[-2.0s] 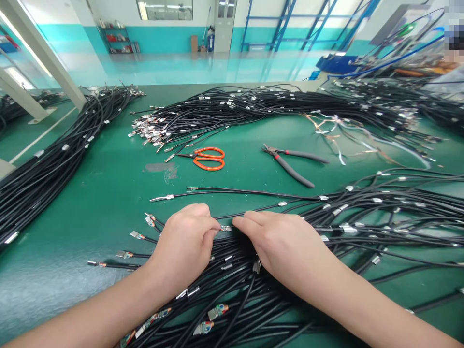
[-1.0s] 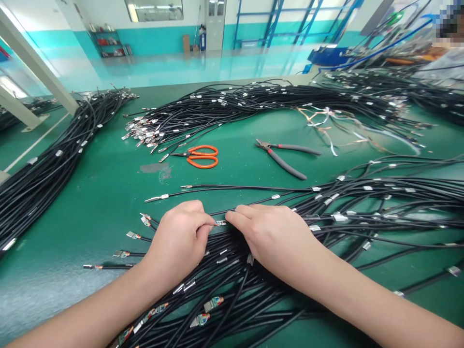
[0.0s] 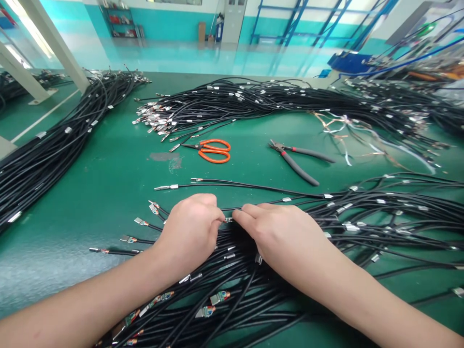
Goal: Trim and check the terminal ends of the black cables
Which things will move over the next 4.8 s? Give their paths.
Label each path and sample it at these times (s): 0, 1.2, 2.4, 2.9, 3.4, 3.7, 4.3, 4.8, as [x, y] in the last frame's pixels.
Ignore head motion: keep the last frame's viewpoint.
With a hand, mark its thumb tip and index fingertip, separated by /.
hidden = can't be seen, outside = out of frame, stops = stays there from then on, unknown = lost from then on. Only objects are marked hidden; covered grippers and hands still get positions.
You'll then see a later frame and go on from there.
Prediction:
small metal cable connector: [228, 220] [229, 217] [229, 217] [228, 217] [228, 216] [229, 217] [236, 203] [253, 212]
black tweezers: hidden hidden hidden hidden hidden hidden [285, 194] [307, 195]
left hand: [216, 215]/[224, 228] [216, 216]/[225, 224] [218, 216]/[226, 223] [219, 214]/[225, 225] [217, 215]/[224, 227] [218, 213]/[224, 226] [223, 204]/[233, 209] [246, 217]/[259, 214]
right hand: [257, 226]/[241, 228] [258, 220]/[240, 215] [254, 223]/[241, 222] [253, 227]/[240, 224] [254, 222]/[241, 225] [252, 221]/[240, 223] [264, 203]/[257, 196] [273, 196]/[284, 222]

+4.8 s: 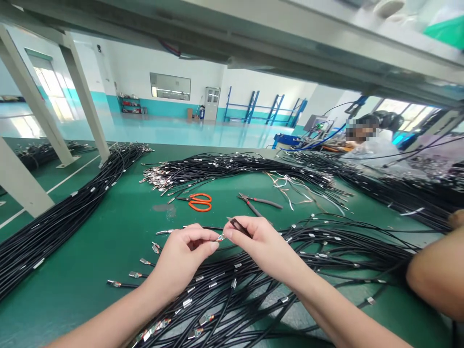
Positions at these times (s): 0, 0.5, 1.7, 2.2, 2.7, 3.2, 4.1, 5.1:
small metal cable connector: [220, 239] [219, 236] [218, 239] [212, 230] [214, 243] [209, 256] stops
black tweezers: [240, 227] [239, 229] [237, 236] [239, 232] [225, 225] hidden hidden hidden
left hand: [217, 242]/[224, 241] [220, 242]/[221, 237] [216, 241]/[217, 241] [210, 236]/[211, 235] [209, 243]/[213, 245] [204, 252]/[210, 258] stops
right hand: [226, 228]/[234, 242] [225, 228]/[228, 242] [224, 232]/[232, 248] [226, 227]/[227, 240] [231, 224]/[221, 225] [225, 246]/[222, 251] [224, 254]/[221, 258] [224, 255]/[221, 258]

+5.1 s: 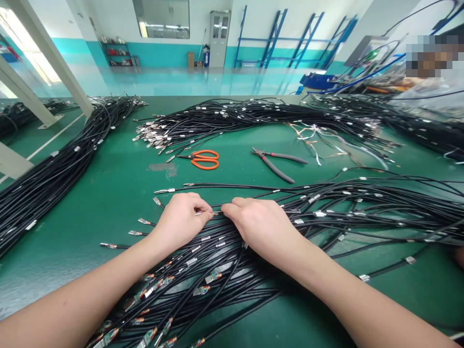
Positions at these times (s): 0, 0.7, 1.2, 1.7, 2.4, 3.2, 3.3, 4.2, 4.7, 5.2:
small metal cable connector: [216, 214] [215, 215] [215, 214] [216, 212] [215, 213] [215, 209] [215, 210] [214, 210] [214, 211] [222, 205]
black tweezers: hidden hidden hidden hidden hidden hidden hidden hidden [226, 196] [246, 198]
left hand: [210, 213]/[215, 218] [209, 213]/[215, 218] [207, 212]/[216, 219] [207, 212]/[215, 218] [208, 212]/[215, 218] [206, 208]/[213, 213] [206, 208]/[213, 213] [205, 209]/[212, 214] [205, 209]/[212, 215] [217, 207]/[222, 211]
right hand: [234, 214]/[230, 217] [234, 216]/[227, 218] [232, 218]/[226, 219] [237, 216]/[227, 218] [235, 216]/[227, 218] [234, 212]/[224, 214] [234, 212]/[224, 214] [232, 214]/[222, 214] [237, 200]/[225, 201] [230, 198]/[237, 214]

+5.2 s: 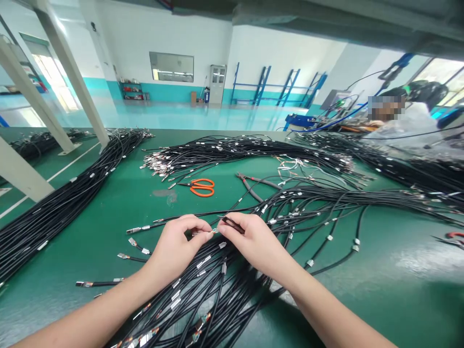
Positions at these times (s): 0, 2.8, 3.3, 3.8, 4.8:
black tweezers: [233, 225] hidden [241, 219] [224, 226] [222, 232]

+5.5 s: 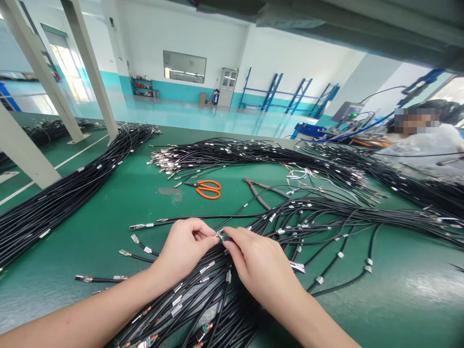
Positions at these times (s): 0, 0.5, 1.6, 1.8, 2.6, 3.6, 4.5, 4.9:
small metal cable connector: [220, 235] [220, 239] [222, 240] [221, 240] [220, 238] [221, 237] [230, 237] [229, 236]
black tweezers: [229, 238] [229, 240] [293, 271] [293, 271] [291, 272] [288, 268] [251, 233] [251, 230]
left hand: [218, 237]/[218, 240] [214, 240]/[218, 246] [215, 241]/[216, 252] [215, 241]/[215, 253] [217, 239]/[217, 248] [217, 237]/[215, 242] [230, 241]/[227, 240] [231, 244]/[230, 247]
right hand: [232, 240]/[222, 234] [233, 242]/[224, 237] [232, 243]/[223, 242] [232, 244]/[222, 242] [230, 242]/[226, 249] [232, 240]/[228, 243] [237, 232]/[240, 247] [237, 229]/[239, 243]

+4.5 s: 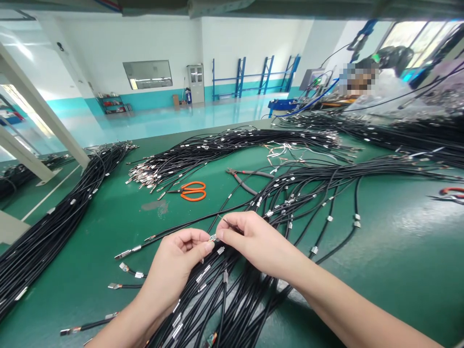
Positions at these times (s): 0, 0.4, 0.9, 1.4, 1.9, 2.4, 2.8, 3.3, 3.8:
small metal cable connector: [214, 238] [213, 237] [212, 235] [211, 235] [211, 237] [220, 305] [218, 293] [217, 278] [215, 262]
black tweezers: [233, 227] [232, 224] [232, 225] [232, 227] [231, 227] [223, 214] [214, 213] [202, 212] [223, 210]
thin black cable with metal terminal: hidden hidden hidden hidden hidden [175, 230] [173, 236] [176, 216] [214, 234]
left hand: [215, 242]/[212, 241] [216, 245]/[216, 248] [214, 241]/[212, 240] [213, 242]/[212, 237] [214, 245]/[213, 250] [204, 298]/[223, 305] outside [155, 218]/[165, 211] [213, 229]/[215, 253]
right hand: [220, 231]/[225, 245] [219, 228]/[224, 241] [218, 228]/[222, 240] [217, 228]/[222, 239] [215, 229]/[220, 241] [210, 217]/[206, 216] [177, 234]/[175, 235] [183, 215]/[189, 225] [202, 211]/[201, 219]

